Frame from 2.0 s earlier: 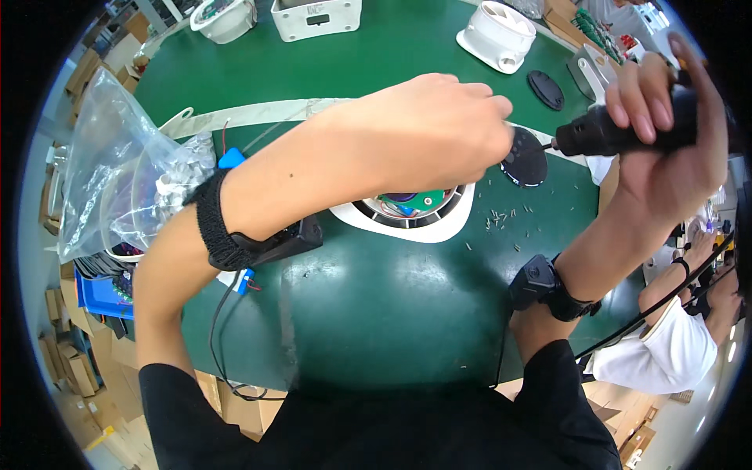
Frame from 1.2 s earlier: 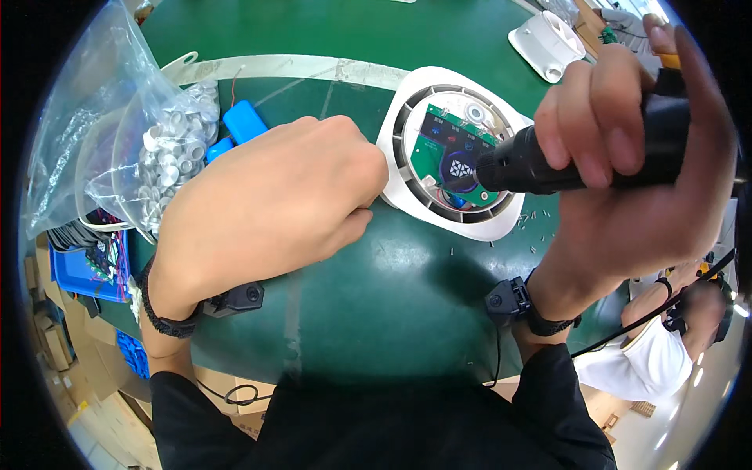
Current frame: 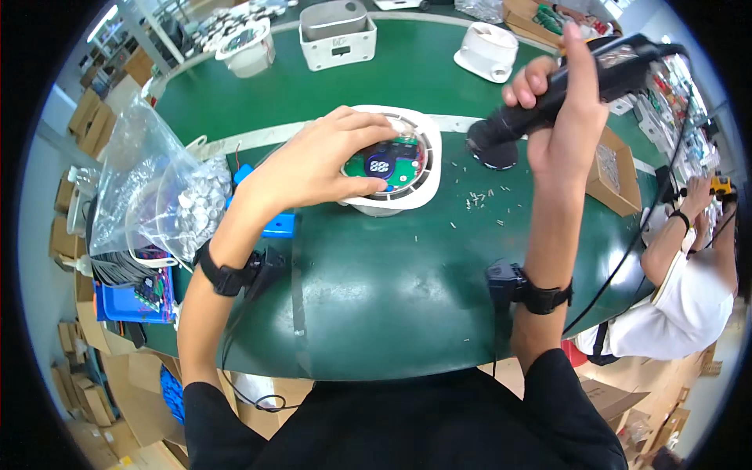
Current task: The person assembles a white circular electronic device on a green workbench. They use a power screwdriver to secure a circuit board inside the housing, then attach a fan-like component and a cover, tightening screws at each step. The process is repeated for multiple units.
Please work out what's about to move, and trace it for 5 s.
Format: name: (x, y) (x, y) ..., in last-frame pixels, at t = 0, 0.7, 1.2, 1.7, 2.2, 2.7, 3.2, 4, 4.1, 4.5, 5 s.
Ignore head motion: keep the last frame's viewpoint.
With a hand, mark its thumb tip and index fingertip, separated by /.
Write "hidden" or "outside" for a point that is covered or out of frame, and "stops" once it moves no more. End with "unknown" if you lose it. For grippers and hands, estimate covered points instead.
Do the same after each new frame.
black electric screwdriver: (558, 92) (497, 154) (497, 154) (497, 154) (484, 160) (512, 108) (514, 88) (480, 106) (473, 103) (479, 92) (468, 108)
white round fan housing: (388, 161) (385, 160) (375, 156) (369, 141) (359, 130) (392, 169) (400, 152) (402, 154) (404, 154) (402, 151) (388, 156)
green circuit board with display: (385, 163) (397, 148) (382, 103) (370, 123) hidden hidden hidden hidden hidden hidden hidden
left hand: (373, 180)/(390, 131) (361, 152)/(398, 121) (380, 155)/(368, 178) (314, 186)/(299, 153) (307, 118)/(321, 118) (367, 169)/(375, 104) (398, 181)/(421, 115) (397, 177)/(416, 116) (400, 180)/(417, 119) (402, 175)/(409, 113) (382, 184)/(392, 113)
right hand: (562, 37)/(541, 52) (414, 92)/(416, 109) (402, 70)/(399, 96) (387, 103)/(397, 95) (467, 144)/(487, 156) (504, 95)/(496, 91) (535, 29)/(506, 38) (445, 29)/(442, 50) (416, 36)/(418, 57) (454, 11)/(445, 35) (473, 14)/(462, 45)

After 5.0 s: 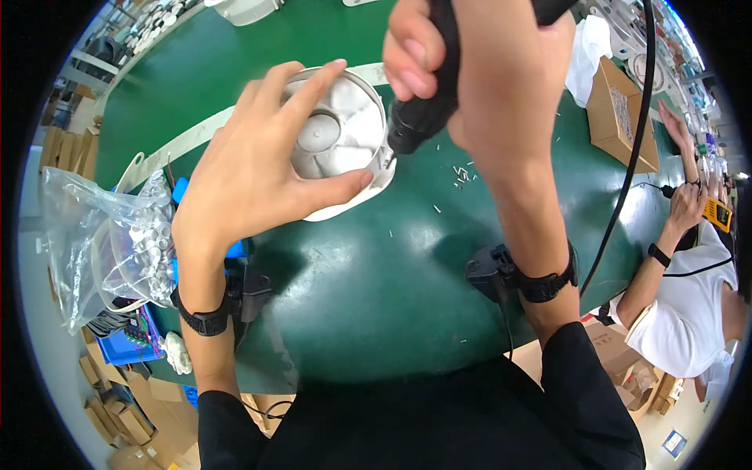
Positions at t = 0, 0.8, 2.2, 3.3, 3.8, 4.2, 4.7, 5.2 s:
black electric screwdriver: (452, 65) (445, 89) (375, 91) (392, 43) (322, 96) (315, 103) (289, 138) (357, 53)
white round fan housing: (333, 141) (337, 140) (324, 139) (315, 142) (316, 139) (318, 138) (320, 140) (303, 141)
left hand: (337, 175)/(334, 72) (339, 167)/(336, 65) (332, 160)/(332, 61) (323, 158)/(309, 57) (318, 175)/(312, 72) (315, 176)/(312, 69) (319, 183)/(333, 87) (323, 152)/(269, 75)

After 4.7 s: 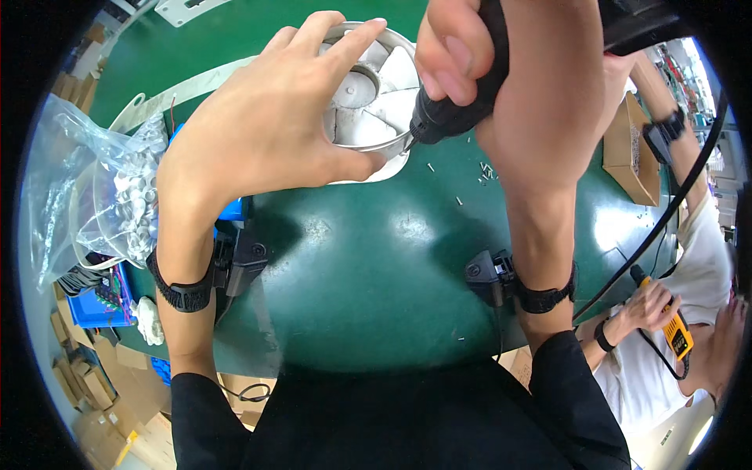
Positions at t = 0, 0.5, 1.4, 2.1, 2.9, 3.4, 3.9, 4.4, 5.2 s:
black electric screwdriver: (511, 59) (563, 40) (459, 61) (526, 112) (653, 178) (635, 130) (643, 144) (650, 146) (660, 145)
white round fan housing: (362, 101) (341, 96) (301, 135) (357, 164) (395, 177) stops
left hand: (345, 149)/(384, 52) (358, 116)/(314, 25) (332, 162)/(322, 59) (378, 192)/(372, 100) (267, 176)/(246, 159) (261, 190)/(255, 188) (262, 194)/(251, 185) (266, 183)/(260, 181) (482, 201)/(462, 193)

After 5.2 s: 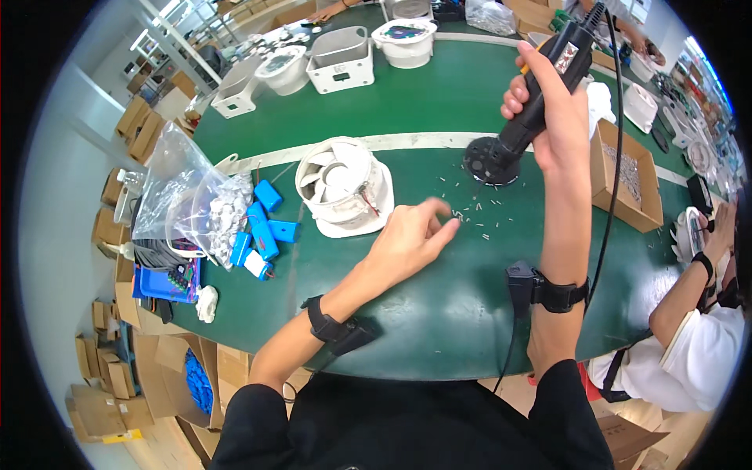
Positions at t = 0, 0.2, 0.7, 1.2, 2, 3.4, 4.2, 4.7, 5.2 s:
black electric screwdriver: (546, 92) (530, 88) (555, 87) (540, 92) (532, 81) hidden (487, 104) (570, 100) (568, 95)
white round fan housing: (343, 186) (343, 186) (343, 186) (343, 186) (343, 186) (399, 173) (395, 169) (385, 172) (398, 165)
left hand: (455, 222)/(444, 222) (464, 209)/(456, 210) (332, 222)/(328, 217) (332, 212)/(328, 212) (350, 202)/(345, 199) (407, 173)/(396, 128) (419, 172)/(421, 133) (442, 207)/(443, 188) (406, 180)/(365, 114)
right hand: (522, 45)/(520, 64) (499, 47)/(501, 67) (525, 45)/(535, 65) (506, 46)/(518, 64) (499, 42)/(509, 58) unknown

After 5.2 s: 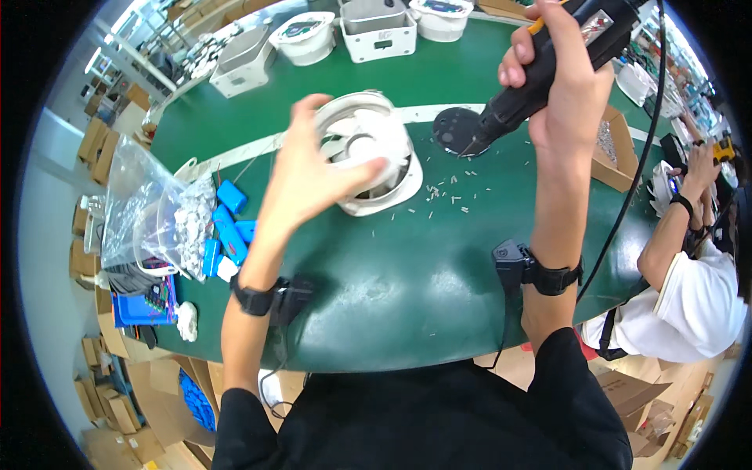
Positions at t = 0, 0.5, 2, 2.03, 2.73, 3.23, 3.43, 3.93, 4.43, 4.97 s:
black electric screwdriver: (552, 68) (595, 56) (501, 38) (492, 39) (396, 59) (386, 66) (368, 71) (361, 42) (525, 46) (356, 46)
white round fan housing: (367, 150) (339, 173) (364, 61) stops
white round fan housing: (304, 38) (304, 38) (262, 109) (267, 134) (343, 193) (353, 192) (350, 194) stops
green circuit board with display: (301, 28) (301, 28) (254, 109) (259, 137) (345, 181) stops
left hand: (374, 165)/(323, 98) (311, 204)/(278, 123) (231, 78)/(231, 73) (236, 97)/(237, 91) (328, 234)/(343, 130) (341, 232)/(355, 130) (342, 230)/(356, 131) (339, 219)/(357, 131) (407, 140)/(404, 130) (320, 248)/(315, 147)
right hand: outside/(535, 13) outside/(562, 17) (554, 7)/(464, 11) outside/(451, 13) outside outside/(345, 6) outside/(333, 15) outside outside outside

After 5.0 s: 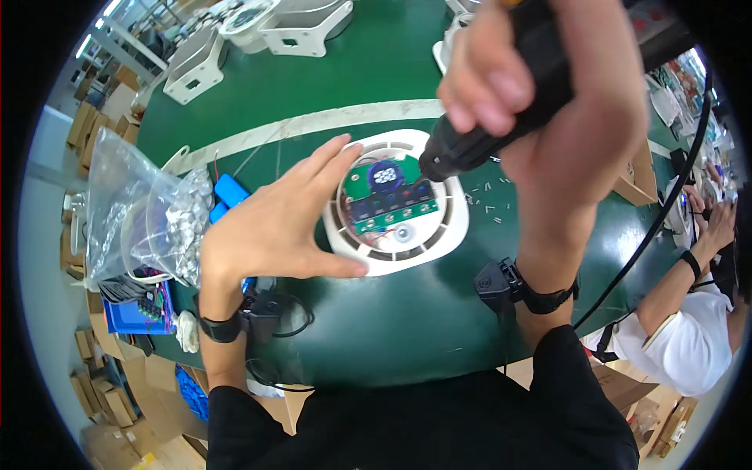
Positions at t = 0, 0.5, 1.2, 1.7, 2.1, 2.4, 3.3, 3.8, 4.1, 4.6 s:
black electric screwdriver: (535, 85) (249, 209) (240, 217) (625, 155) (608, 184) (541, 185) (543, 203) stops
white round fan housing: (395, 202) (402, 198) (402, 197) (398, 209) (394, 201) (395, 196) (379, 198) (360, 195) stops
green circuit board with display: (389, 193) (389, 193) (389, 193) (389, 193) (388, 191) (386, 181) (388, 179) (361, 141) (371, 148) (389, 145)
blue battery pack: hidden hidden hidden hidden hidden hidden hidden (345, 207) (345, 207) (326, 175)
left hand: (357, 267)/(353, 147) (377, 256)/(365, 156) (372, 247)/(370, 156) (411, 217)/(406, 185) (392, 190)/(408, 130) (367, 212)/(393, 142) (349, 202)/(382, 144) (342, 159)/(344, 105) (336, 106)/(350, 128) (299, 96)/(284, 143)

